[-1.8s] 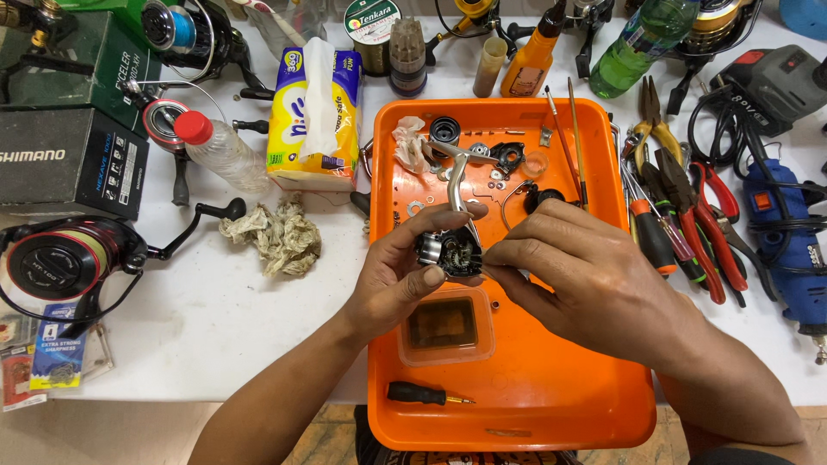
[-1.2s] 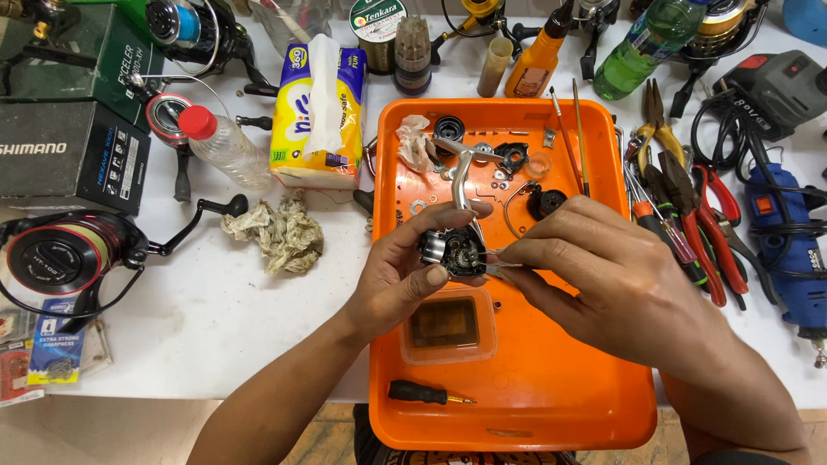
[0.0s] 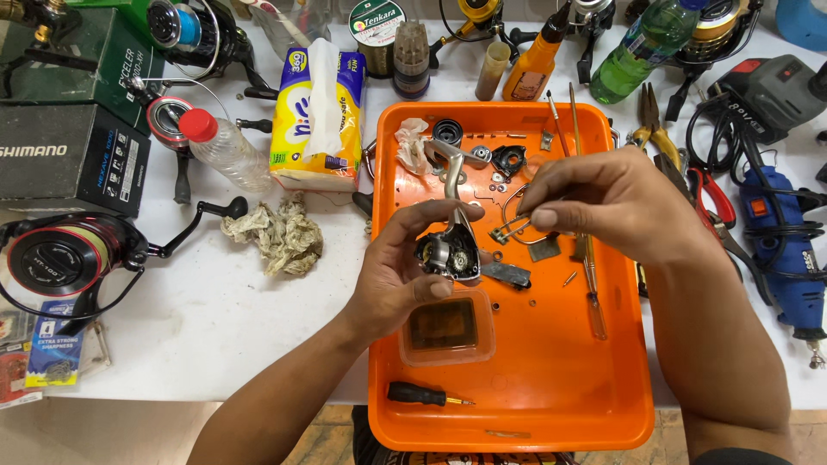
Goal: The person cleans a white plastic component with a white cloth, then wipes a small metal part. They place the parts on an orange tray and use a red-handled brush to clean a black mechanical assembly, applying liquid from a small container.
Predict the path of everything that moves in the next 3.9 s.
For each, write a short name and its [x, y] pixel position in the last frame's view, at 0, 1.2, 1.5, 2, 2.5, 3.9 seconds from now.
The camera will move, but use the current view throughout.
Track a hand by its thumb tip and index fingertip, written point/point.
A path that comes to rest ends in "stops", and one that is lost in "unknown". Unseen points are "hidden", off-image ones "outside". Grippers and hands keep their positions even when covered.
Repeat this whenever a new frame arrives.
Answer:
metal tweezers: [525, 223] [495, 264] stops
left hand: [447, 288]/[455, 213] [440, 293]/[465, 231] [446, 291]/[468, 229] [450, 296]/[468, 231] [454, 297]/[467, 234] [460, 302]/[467, 239]
right hand: [537, 224]/[522, 207] [501, 264]/[497, 250] [501, 267]/[496, 252] [497, 279]/[493, 258] [501, 282]/[501, 269] [519, 294]/[502, 273]

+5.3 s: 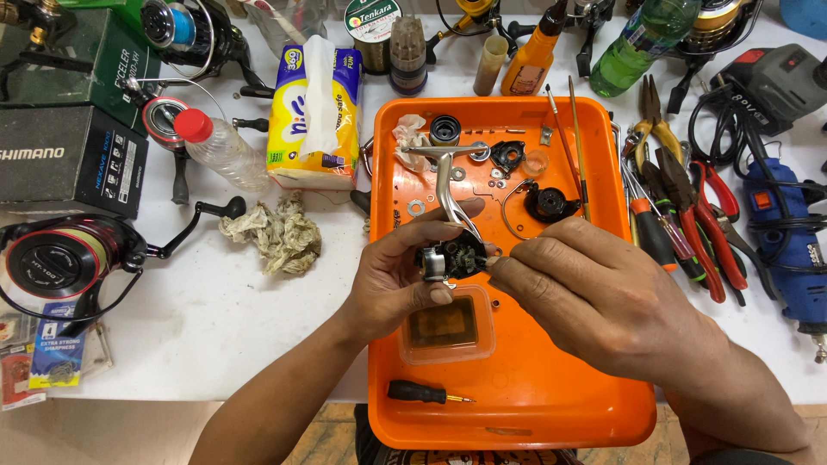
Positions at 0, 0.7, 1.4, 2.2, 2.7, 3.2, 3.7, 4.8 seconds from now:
open fishing reel body with silver foot: [456, 253] [459, 250] [459, 247] [445, 241] [460, 266] [475, 277] [465, 275] [472, 263]
metal tweezers: [491, 262] [494, 261] [493, 263] [547, 252] [557, 274] [550, 266] [541, 283] [538, 293]
left hand: [448, 298]/[459, 233] [453, 292]/[463, 230] [452, 284]/[462, 226] [423, 262]/[439, 208] [439, 292]/[465, 230] [451, 308]/[480, 241] [438, 286]/[480, 242] [453, 277]/[481, 229]
right hand: [508, 279]/[500, 264] [506, 275]/[499, 261] [498, 274]/[500, 258] [552, 265]/[551, 244] [562, 283]/[557, 258] [541, 272]/[536, 261] [535, 289]/[537, 282] [539, 302]/[537, 294]

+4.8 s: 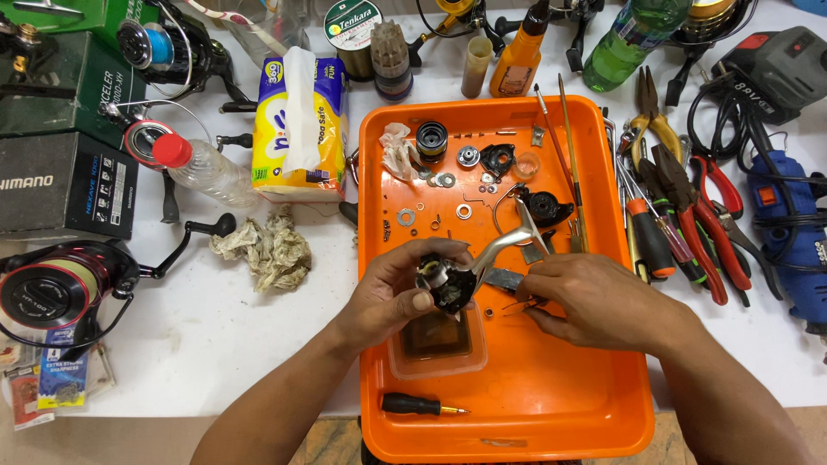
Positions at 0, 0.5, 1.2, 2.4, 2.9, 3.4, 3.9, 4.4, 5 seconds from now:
open fishing reel body with silver foot: [452, 283] [450, 270] [464, 281] [470, 283] stops
metal tweezers: [529, 302] [533, 292] [505, 299] [510, 301] [511, 303] [508, 308] [506, 308] [508, 309] [515, 309]
left hand: [432, 300]/[462, 246] [431, 294]/[458, 243] [478, 323]/[475, 259] [465, 312]/[471, 263] [462, 312]/[470, 264] [454, 314]/[469, 268] [453, 313]/[466, 268] [452, 312]/[464, 267] [453, 307]/[464, 262]
right hand: [530, 312]/[528, 304] [526, 298]/[520, 288] [501, 301]/[499, 291] [510, 301]/[510, 296] [510, 305]/[510, 302] [512, 309]/[510, 306] [511, 312]/[511, 305] [512, 311]/[512, 307] [517, 311]/[514, 301]

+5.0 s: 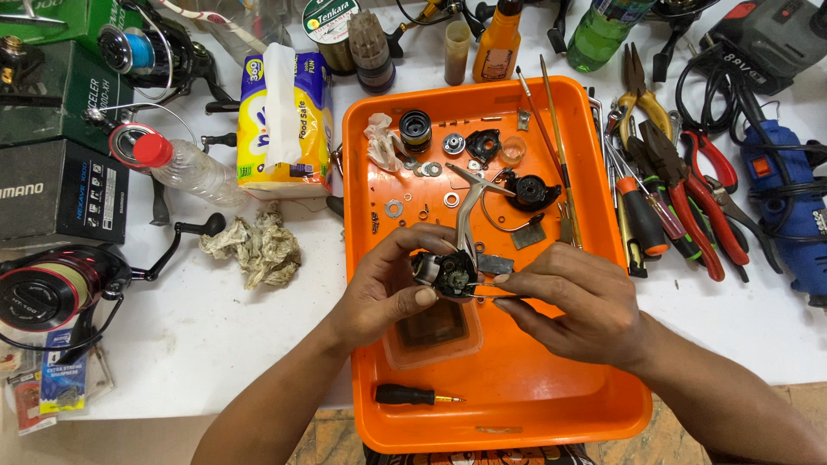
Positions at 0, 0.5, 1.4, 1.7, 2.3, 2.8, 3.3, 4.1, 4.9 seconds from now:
open fishing reel body with silver foot: [450, 271] [443, 261] [409, 234] [412, 233] [384, 211] [345, 198] [304, 192] [298, 192] [399, 253]
metal tweezers: [499, 291] [518, 281] [528, 330] stops
red-handled brush: [540, 127] [540, 127] [540, 127] [540, 127] [540, 127] [534, 110] [610, 13] [578, 23] [529, 286]
left hand: [432, 290]/[443, 245] [421, 278]/[431, 230] [367, 216]/[404, 218] [372, 226]/[397, 206] [347, 214]/[362, 188] [309, 201]/[326, 172] [260, 198]/[289, 165] [259, 200]/[284, 171] [358, 265]/[385, 219]
right hand: [497, 292]/[493, 280] [504, 289]/[501, 276] [532, 280]/[555, 277] [629, 165]/[621, 162] [550, 143]/[556, 137] [537, 124]/[563, 127] [598, 20]/[608, 39] [591, 19]/[570, 35] [501, 266]/[487, 258]

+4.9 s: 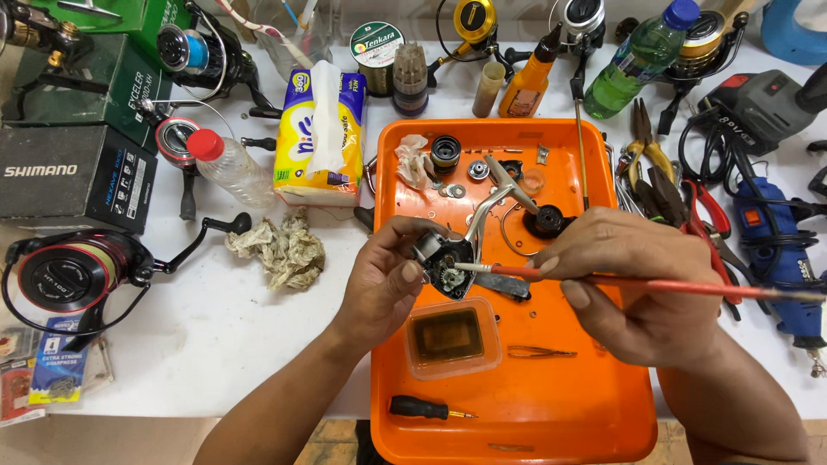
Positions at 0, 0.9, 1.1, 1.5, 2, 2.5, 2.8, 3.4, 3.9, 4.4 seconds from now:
red-handled brush: [633, 283] [633, 283] [643, 254] [627, 242] [632, 245] [634, 260] [635, 277] [640, 281] [617, 298] [636, 319]
left hand: [413, 269]/[433, 230] [420, 276]/[438, 234] [421, 279]/[441, 233] [422, 286]/[439, 236] [422, 286]/[439, 236] [425, 286]/[437, 237] [424, 284]/[435, 236] [427, 285]/[435, 238] [440, 287]/[443, 240] [438, 286]/[443, 237]
right hand: [564, 276]/[550, 268] [588, 282]/[572, 271] [590, 258]/[572, 252] [576, 248]/[567, 242] [577, 248]/[568, 242] [569, 259]/[561, 248] [563, 267]/[556, 259] [568, 270]/[559, 261] [546, 288]/[538, 280] [555, 300]/[550, 292]

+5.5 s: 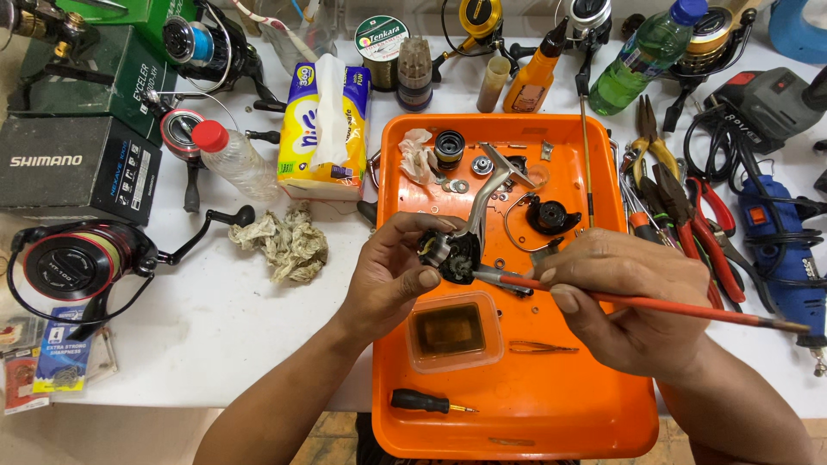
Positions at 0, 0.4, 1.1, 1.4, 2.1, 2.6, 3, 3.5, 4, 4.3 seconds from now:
red-handled brush: [637, 302] [644, 298] [637, 279] [614, 269] [605, 234] [597, 206] [633, 227] [623, 244] [623, 256] [631, 260]
left hand: [433, 276]/[441, 229] [437, 274]/[444, 229] [448, 273]/[448, 229] [447, 271]/[451, 228] [451, 271]/[457, 228] [445, 271]/[453, 228] [433, 253]/[444, 221] [437, 254]/[449, 221] stops
right hand: [566, 287]/[557, 281] [570, 283]/[562, 276] [558, 270]/[555, 258] [544, 267]/[534, 255] [546, 240]/[543, 237] [553, 213]/[545, 221] [571, 231]/[567, 227] [557, 247]/[550, 242] [557, 255]/[549, 252] [564, 257]/[555, 246]

